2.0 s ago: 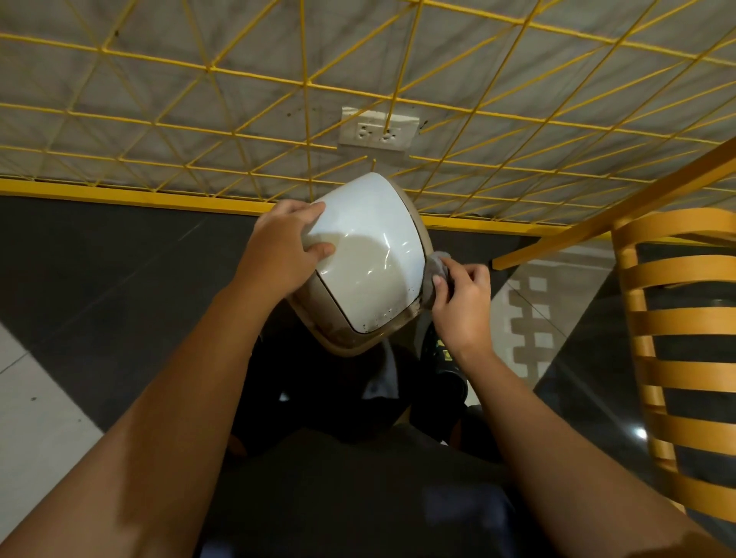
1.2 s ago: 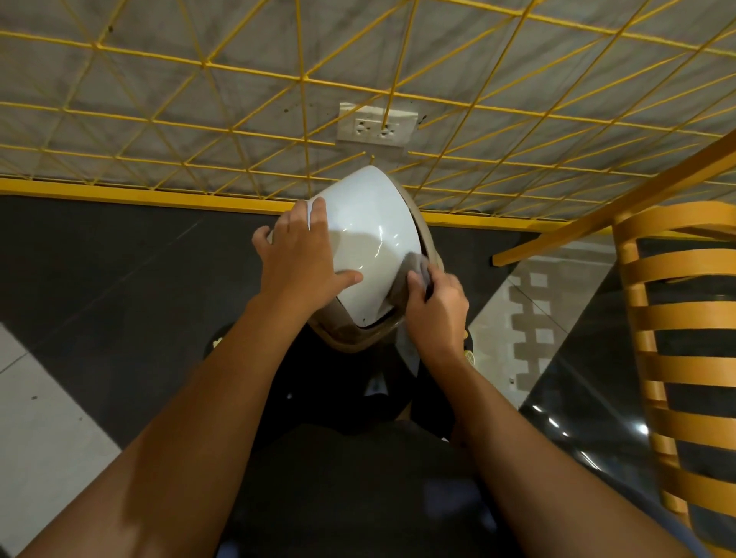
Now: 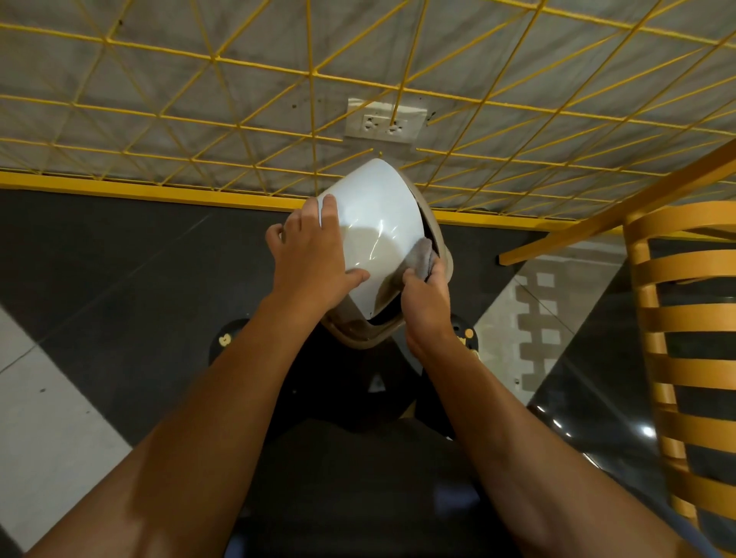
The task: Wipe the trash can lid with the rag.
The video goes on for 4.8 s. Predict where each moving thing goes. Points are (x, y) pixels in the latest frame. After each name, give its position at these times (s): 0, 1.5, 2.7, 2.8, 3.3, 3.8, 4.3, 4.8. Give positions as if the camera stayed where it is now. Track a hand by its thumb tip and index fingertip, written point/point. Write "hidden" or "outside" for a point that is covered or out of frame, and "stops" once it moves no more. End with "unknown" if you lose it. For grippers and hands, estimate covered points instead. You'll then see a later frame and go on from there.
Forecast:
gray rag: (419, 260) (390, 286) (392, 308) (397, 298) (396, 298) (397, 298) (406, 284) (382, 216)
right hand: (409, 274)/(428, 248) (404, 282)/(383, 290) (395, 301)/(387, 304) (409, 278)/(404, 283) (403, 285)/(388, 285) (399, 288)/(391, 282) (413, 270)/(402, 268) (386, 243)/(388, 201)

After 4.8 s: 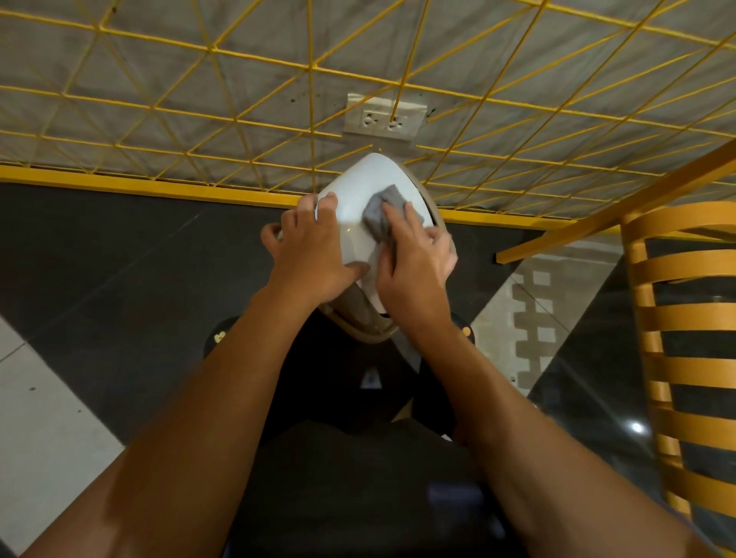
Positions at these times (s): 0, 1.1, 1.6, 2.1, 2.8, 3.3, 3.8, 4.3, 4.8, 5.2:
gray rag: (383, 213) (372, 207) (335, 176) (356, 184) (329, 192) (339, 188) (351, 247) (365, 279) (406, 256) (480, 256)
left hand: (369, 261)/(331, 188) (376, 259)/(322, 184) (345, 192)/(325, 119) (356, 177)/(353, 153) (330, 180)/(326, 170) (341, 173)/(332, 159) (366, 288)/(356, 248) (367, 322)/(377, 280) (412, 241)/(394, 223) (419, 212)/(380, 164)
right hand: (386, 241)/(389, 198) (385, 218)/(375, 198) (388, 185)/(379, 182) (363, 220)/(378, 176) (361, 219)/(376, 175) (361, 218)/(377, 176) (368, 218)/(377, 177) (366, 221)/(376, 178) (444, 189)/(399, 208) (490, 217)/(469, 232)

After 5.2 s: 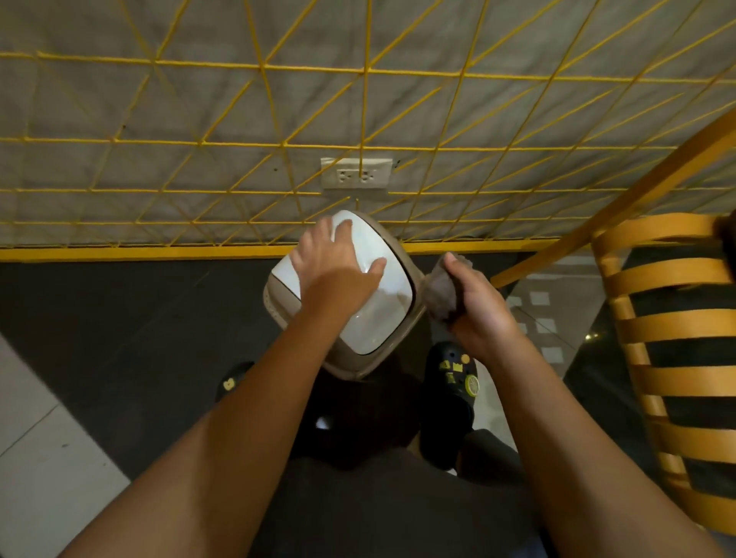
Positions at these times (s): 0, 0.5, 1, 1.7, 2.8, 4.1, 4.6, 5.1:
brown trash can with white swing lid: (345, 293) (337, 302) (318, 340) (323, 339) (320, 334) stops
gray rag: (442, 289) (456, 293) (431, 296) (394, 341) (391, 316) (383, 283) (390, 310) (391, 330)
left hand: (381, 256)/(344, 218) (353, 318)/(332, 219) (322, 365)/(341, 264) (372, 326)/(349, 266) (371, 313)/(351, 263) stops
right hand: (443, 254)/(430, 267) (454, 266)/(446, 279) (429, 279)/(425, 278) (387, 333)/(379, 324) (397, 316)/(388, 292) (386, 287)/(373, 278) (392, 312)/(380, 308) (394, 330)/(380, 317)

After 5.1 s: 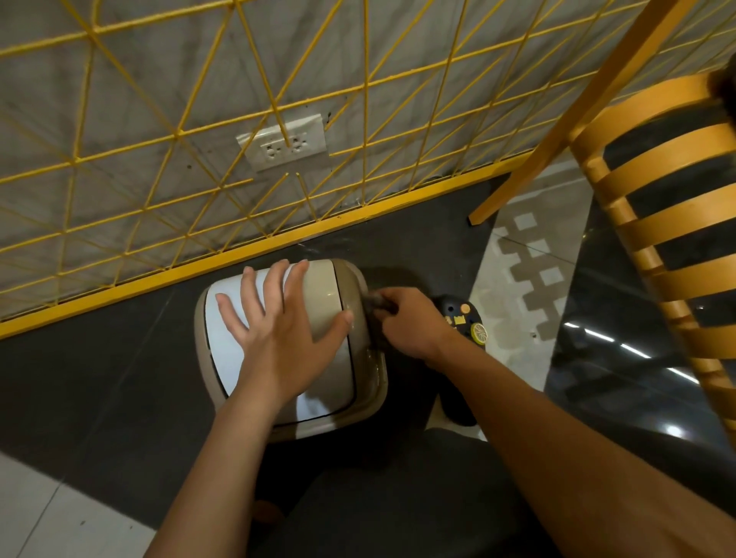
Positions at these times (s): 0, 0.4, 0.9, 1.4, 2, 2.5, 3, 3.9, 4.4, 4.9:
gray rag: (376, 313) (347, 256) (344, 256) (357, 263) (369, 290) (370, 296) (358, 283) (375, 310) (383, 340) (385, 363)
right hand: (379, 312)/(359, 302) (355, 262)/(334, 255) (348, 256)/(337, 236) (354, 262)/(343, 254) (358, 281)/(347, 270) (361, 289)/(350, 279) (348, 278)/(342, 261) (366, 307)/(360, 300) (375, 339)/(367, 331) (376, 361)/(373, 339)

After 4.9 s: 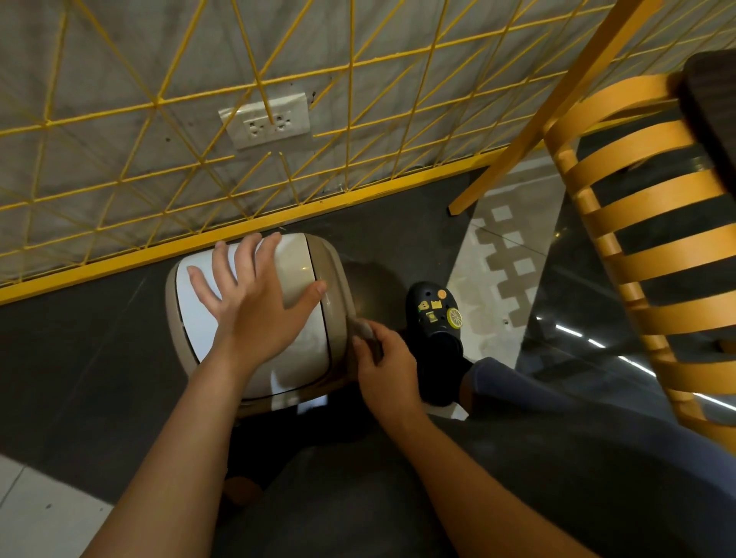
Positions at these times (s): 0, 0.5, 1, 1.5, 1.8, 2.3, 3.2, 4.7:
gray rag: (363, 338) (359, 331) (336, 312) (364, 333) (346, 266) (375, 338) (355, 285) (358, 360)
right hand: (355, 336)/(352, 315) (355, 331)/(352, 312) (346, 334)/(340, 302) (358, 332)/(351, 317) (346, 268)/(345, 264) (362, 333)/(363, 325) (345, 266)/(340, 268) (362, 331)/(364, 329)

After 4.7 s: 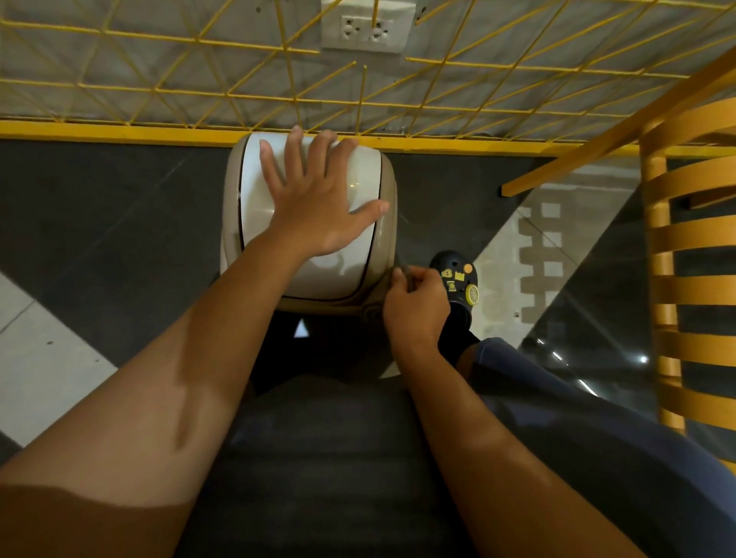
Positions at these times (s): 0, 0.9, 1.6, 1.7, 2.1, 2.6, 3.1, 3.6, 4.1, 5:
brown trash can with white swing lid: (308, 223) (308, 220) (312, 220) (314, 220) (325, 223) (341, 208) (340, 209) (341, 207) (342, 191) (347, 195)
gray rag: (386, 295) (400, 259) (345, 313) (341, 315) (366, 303) (423, 241) (417, 247) (411, 257) (425, 222) (404, 287)
left hand: (383, 198)/(351, 134) (383, 197)/(354, 134) (386, 195)/(355, 133) (388, 194)/(356, 131) (376, 182)/(347, 121) (369, 202)/(339, 110) (372, 218)/(351, 122) (375, 213)/(351, 119) (370, 202)/(324, 111) (374, 205)/(334, 115)
right hand: (400, 268)/(401, 267) (402, 245)/(403, 247) (339, 312)/(337, 303) (339, 311)/(335, 305) (365, 298)/(360, 296) (420, 234)/(428, 221) (413, 241)/(415, 235) (409, 253)/(413, 246) (422, 216)/(422, 211) (400, 285)/(401, 280)

